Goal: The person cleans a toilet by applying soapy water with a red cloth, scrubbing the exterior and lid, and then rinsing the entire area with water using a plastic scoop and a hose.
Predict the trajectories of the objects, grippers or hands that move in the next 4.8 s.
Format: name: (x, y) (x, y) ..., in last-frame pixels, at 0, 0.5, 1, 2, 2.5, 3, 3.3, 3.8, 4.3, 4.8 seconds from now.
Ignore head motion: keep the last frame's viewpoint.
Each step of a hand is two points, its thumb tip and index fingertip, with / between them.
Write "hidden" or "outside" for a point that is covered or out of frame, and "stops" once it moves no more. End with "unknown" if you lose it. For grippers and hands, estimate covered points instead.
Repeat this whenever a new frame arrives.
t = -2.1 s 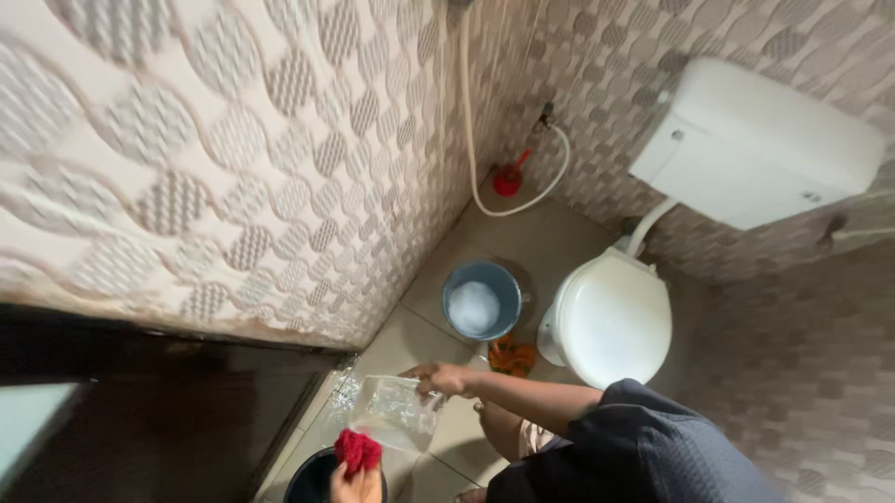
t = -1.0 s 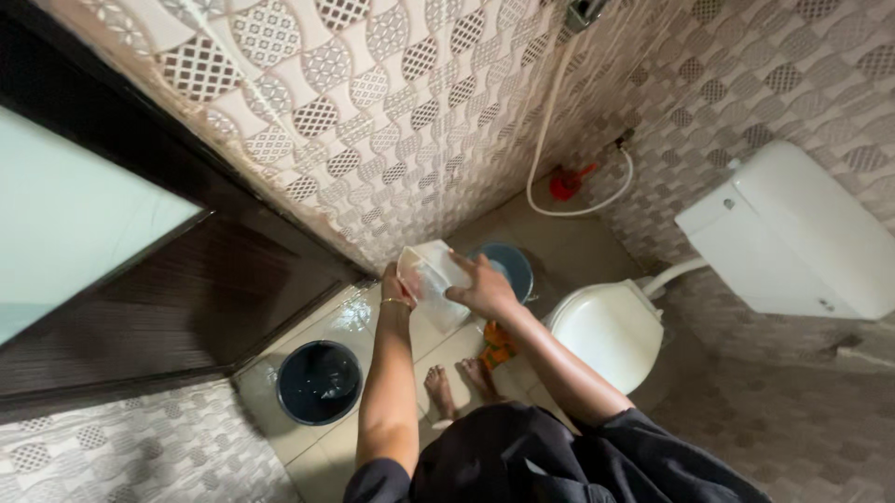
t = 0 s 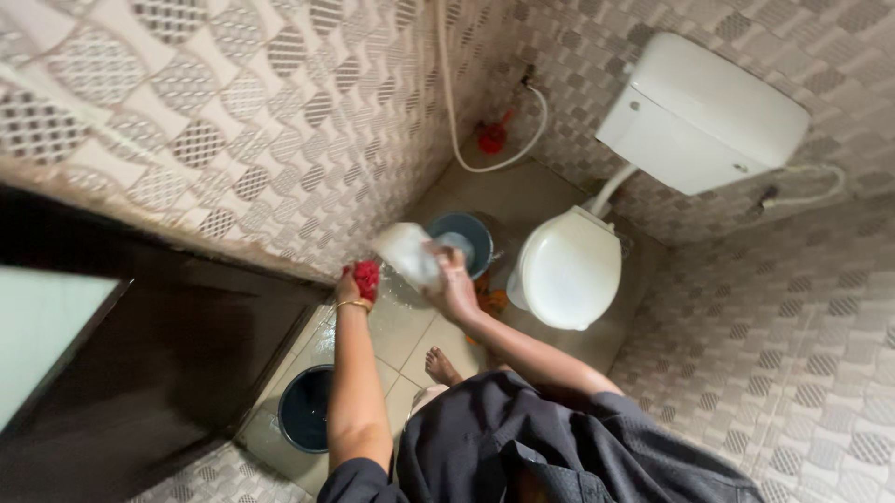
red mesh cloth: (366, 278) (368, 283) (374, 286) (411, 304) (415, 315) (427, 320) (418, 321) (418, 308) (417, 302) (463, 308)
clear plastic container: (410, 254) (600, 324) (618, 340) (640, 288) (659, 271) (650, 241) (627, 307) (613, 299) (592, 274) (576, 285)
left hand: (350, 252)/(360, 259) (377, 269)/(370, 263) (365, 253)/(367, 270) (410, 277)/(406, 274) (391, 272)/(399, 294) (394, 282)/(409, 299) (385, 295)/(403, 308) (401, 300)/(402, 287) (397, 291)/(404, 279) (459, 286)/(456, 298)
right hand: (428, 289)/(434, 243) (604, 329)/(615, 321) (621, 343)/(638, 340) (624, 266)/(657, 265) (635, 260)/(666, 256) (635, 243)/(673, 237) (633, 308)/(642, 316) (608, 304)/(617, 311) (592, 281)/(596, 289) (454, 284)/(434, 292)

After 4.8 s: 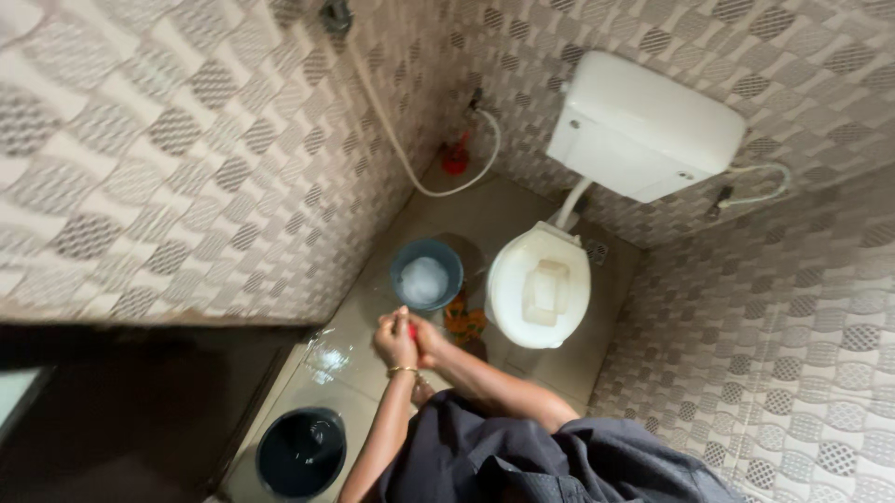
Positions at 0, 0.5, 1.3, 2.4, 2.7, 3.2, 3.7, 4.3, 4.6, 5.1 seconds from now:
red mesh cloth: (413, 331) (387, 295) (352, 298) (363, 303) (375, 296) (396, 325) (472, 305) (430, 310) (442, 312) (444, 284)
left hand: (404, 310)/(404, 323) (347, 297)/(312, 295) (314, 317)/(314, 308) (274, 353)/(267, 348) (273, 353)/(266, 343) (406, 354)/(400, 336) (378, 351)/(384, 345) (350, 328)/(349, 321) (381, 328)/(392, 318) (405, 292)/(420, 282)
right hand: (402, 308)/(382, 318) (357, 300)/(353, 308) (321, 305)/(321, 325) (400, 266)/(389, 285) (399, 294)/(403, 276) (364, 355)/(370, 346) (533, 304)/(541, 298) (498, 315)/(498, 311) (483, 319)/(486, 312) (477, 285)/(474, 279)

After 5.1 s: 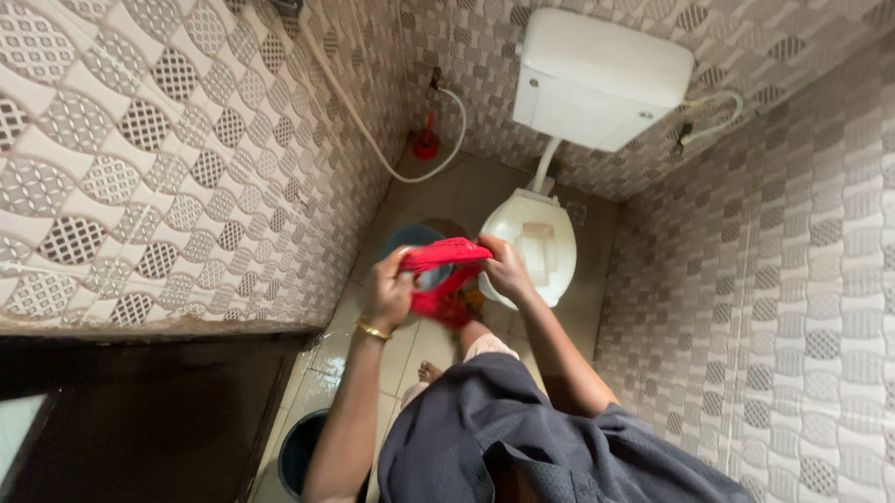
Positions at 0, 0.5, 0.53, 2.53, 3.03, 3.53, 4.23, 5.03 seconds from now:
red mesh cloth: (445, 270) (464, 243) (472, 239) (475, 77) (447, 95) stops
left hand: (410, 268)/(422, 257) (380, 220)/(366, 211) (370, 212)/(353, 203) unknown
right hand: (477, 255)/(474, 251) (492, 198)/(486, 195) (495, 188)/(487, 184) (500, 23)/(500, 23) (531, 185)/(531, 185) (573, 220)/(574, 222) (546, 390)/(539, 389) (549, 406)/(547, 406)

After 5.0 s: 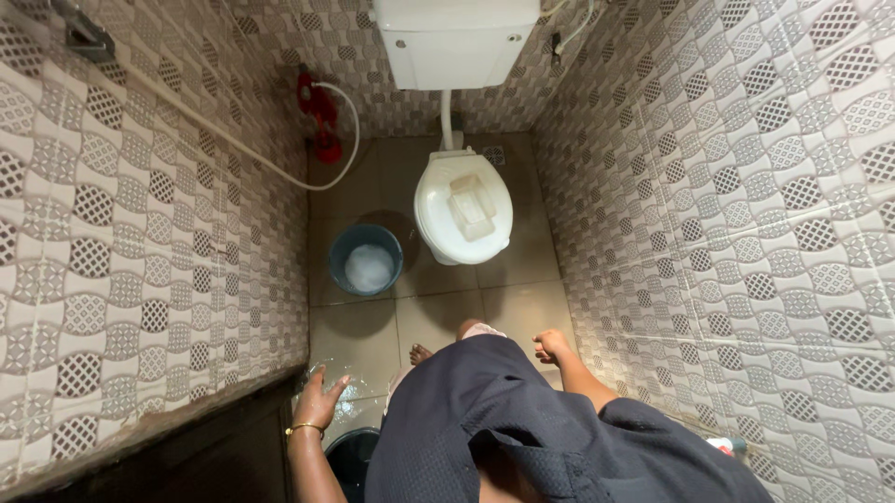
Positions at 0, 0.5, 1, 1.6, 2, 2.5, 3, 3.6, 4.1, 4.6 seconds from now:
clear plastic container: (471, 207) (471, 207) (477, 198) (455, 229) (432, 249) (420, 268) (404, 258) (405, 232) (401, 226) (411, 204)
white toilet lid and seat: (464, 208) (464, 208) (464, 208) (464, 208) (474, 207) (474, 191) (474, 132) (460, 105) (456, 94) (463, 84)
left hand: (349, 377)/(322, 363) (406, 347)/(380, 329) (454, 280)/(430, 263) (447, 217)/(432, 219) (427, 242)/(420, 236) (415, 262)/(406, 255) (402, 259)/(390, 250) (402, 232)/(386, 227) (396, 228)/(381, 225) (414, 209)/(412, 217)
right hand: (530, 334)/(529, 335) (514, 296)/(525, 294) (484, 204)/(496, 214) (474, 226)/(468, 214) (498, 223)/(500, 235) (495, 205)/(496, 208) (495, 97)/(497, 99) (475, 50)/(478, 56) (477, 39)/(477, 46) (459, 168)/(446, 160)

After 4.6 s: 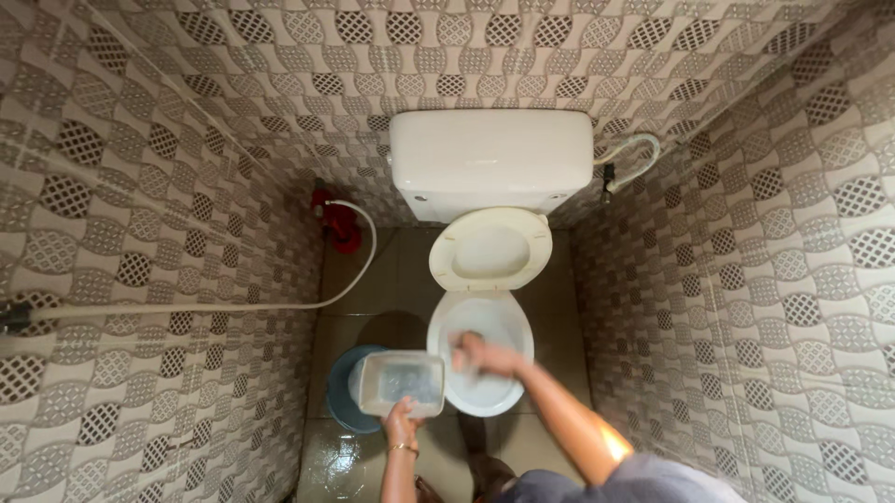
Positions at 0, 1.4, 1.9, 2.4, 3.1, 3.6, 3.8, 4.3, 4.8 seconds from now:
clear plastic container: (403, 384) (501, 121) (506, 149) stops
black bucket: hidden hidden outside outside outside outside outside outside (369, 485)
left hand: (405, 391)/(404, 389) (402, 429)/(386, 422) (396, 466)/(381, 460) outside outside outside outside outside outside/(320, 502)
right hand: (462, 366)/(451, 341) (512, 149)/(507, 149) (518, 417)/(532, 419) (480, 383)/(497, 367) outside/(364, 502) (414, 438)/(411, 436) (406, 455)/(404, 452) outside outside

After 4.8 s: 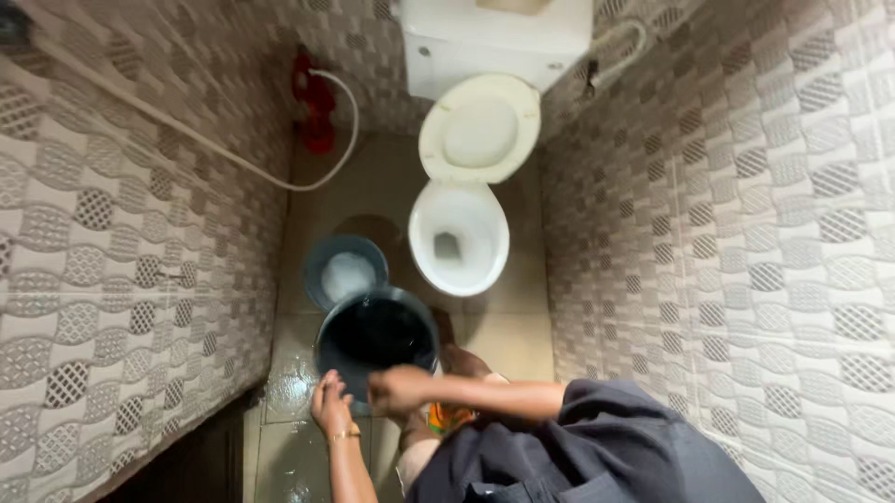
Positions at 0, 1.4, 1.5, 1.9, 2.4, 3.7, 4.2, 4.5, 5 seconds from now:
black bucket: (378, 345) (449, 266) (451, 264) (427, 276) (490, 275) (498, 267) (545, 311) (552, 358) (505, 323)
left hand: (333, 372)/(328, 368) (412, 276)/(422, 287) (420, 275)/(429, 284) (441, 294)/(440, 293) (447, 292)/(442, 277) (393, 355)/(379, 346) (399, 345)/(387, 335) (394, 350)/(381, 338) (382, 372)/(368, 361)
right hand: (375, 414)/(371, 399) (449, 284)/(434, 279) (448, 301)/(439, 287) (459, 304)/(464, 302) (549, 301)/(545, 302) (501, 251)/(503, 257) (547, 312)/(548, 318) (545, 329)/(548, 331) (496, 310)/(500, 313)

